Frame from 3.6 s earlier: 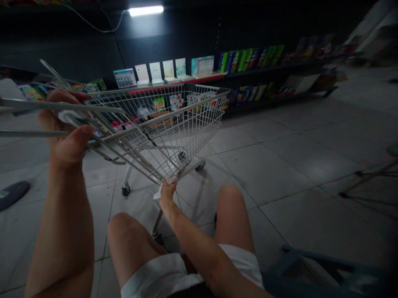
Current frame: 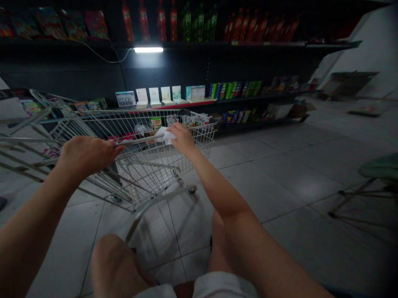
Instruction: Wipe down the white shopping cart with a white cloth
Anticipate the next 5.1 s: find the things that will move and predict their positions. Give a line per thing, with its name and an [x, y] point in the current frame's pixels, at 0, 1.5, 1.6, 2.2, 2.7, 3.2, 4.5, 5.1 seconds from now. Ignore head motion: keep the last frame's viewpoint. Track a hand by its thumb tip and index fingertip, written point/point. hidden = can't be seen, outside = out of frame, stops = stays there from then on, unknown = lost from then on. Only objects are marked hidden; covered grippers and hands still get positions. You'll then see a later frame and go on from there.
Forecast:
white wire shopping cart: [134, 157] [137, 154] [138, 156] [137, 155] [131, 160] [123, 160] [112, 166] [112, 169]
white cloth: [164, 136] [191, 153] [184, 146] [154, 172] [152, 194] [122, 158] [180, 134] [165, 198]
left hand: [123, 149]/[107, 148] [131, 143]/[114, 146] [132, 143]/[116, 146] [133, 143]/[114, 147] [128, 145]/[112, 149] [118, 147]/[106, 152] [107, 145]/[96, 141] [151, 154]/[139, 158]
right hand: [173, 136]/[166, 132] [179, 160]/[183, 150] [175, 160]/[177, 149] [151, 194]/[151, 179] [149, 189]/[148, 186] [122, 177]/[114, 165] [190, 144]/[179, 137] [176, 195]/[172, 198]

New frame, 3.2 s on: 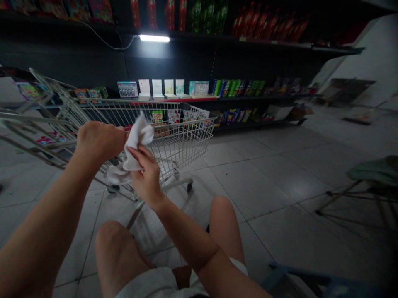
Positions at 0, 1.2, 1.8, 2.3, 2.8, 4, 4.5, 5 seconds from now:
white wire shopping cart: [134, 149] [122, 154] [122, 157] [130, 156] [131, 155] [125, 153] [117, 157] [108, 161]
white cloth: [134, 146] [188, 128] [168, 190] [180, 167] [202, 166] hidden [188, 167] [175, 142]
left hand: [130, 135]/[117, 140] [121, 132]/[107, 129] [160, 145]/[146, 149] [163, 144]/[148, 147] stops
right hand: [134, 165]/[126, 152] [197, 138]/[186, 131] [179, 188]/[175, 191] [189, 168]/[186, 169] [206, 167]/[202, 163] unknown

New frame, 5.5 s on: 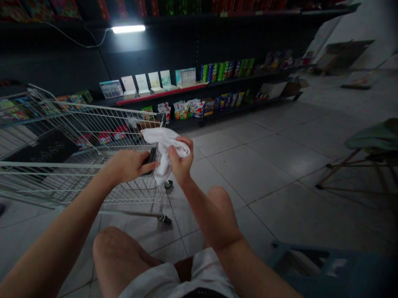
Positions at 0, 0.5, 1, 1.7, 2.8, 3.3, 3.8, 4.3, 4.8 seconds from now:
white wire shopping cart: [87, 161] [95, 156] [97, 156] [104, 152] [103, 153] [102, 152] [94, 158] [89, 158] [87, 160]
white cloth: [165, 149] [177, 186] [164, 160] [167, 134] [163, 177] [167, 165] [168, 171] [150, 127] [150, 138]
left hand: [158, 163]/[143, 164] [159, 160]/[144, 163] [162, 157]/[147, 160] [158, 158]/[145, 161] [157, 158]/[145, 162] [157, 157]/[145, 161] [151, 154]/[145, 163] [159, 167]/[144, 165] [152, 173]/[138, 173]
right hand: [166, 151]/[168, 146] [170, 181]/[173, 183] [160, 163]/[165, 154] [168, 128]/[166, 128] [162, 181]/[161, 175] [165, 168]/[164, 167] [165, 168]/[166, 168] [150, 127]/[149, 124] [149, 138]/[151, 138]

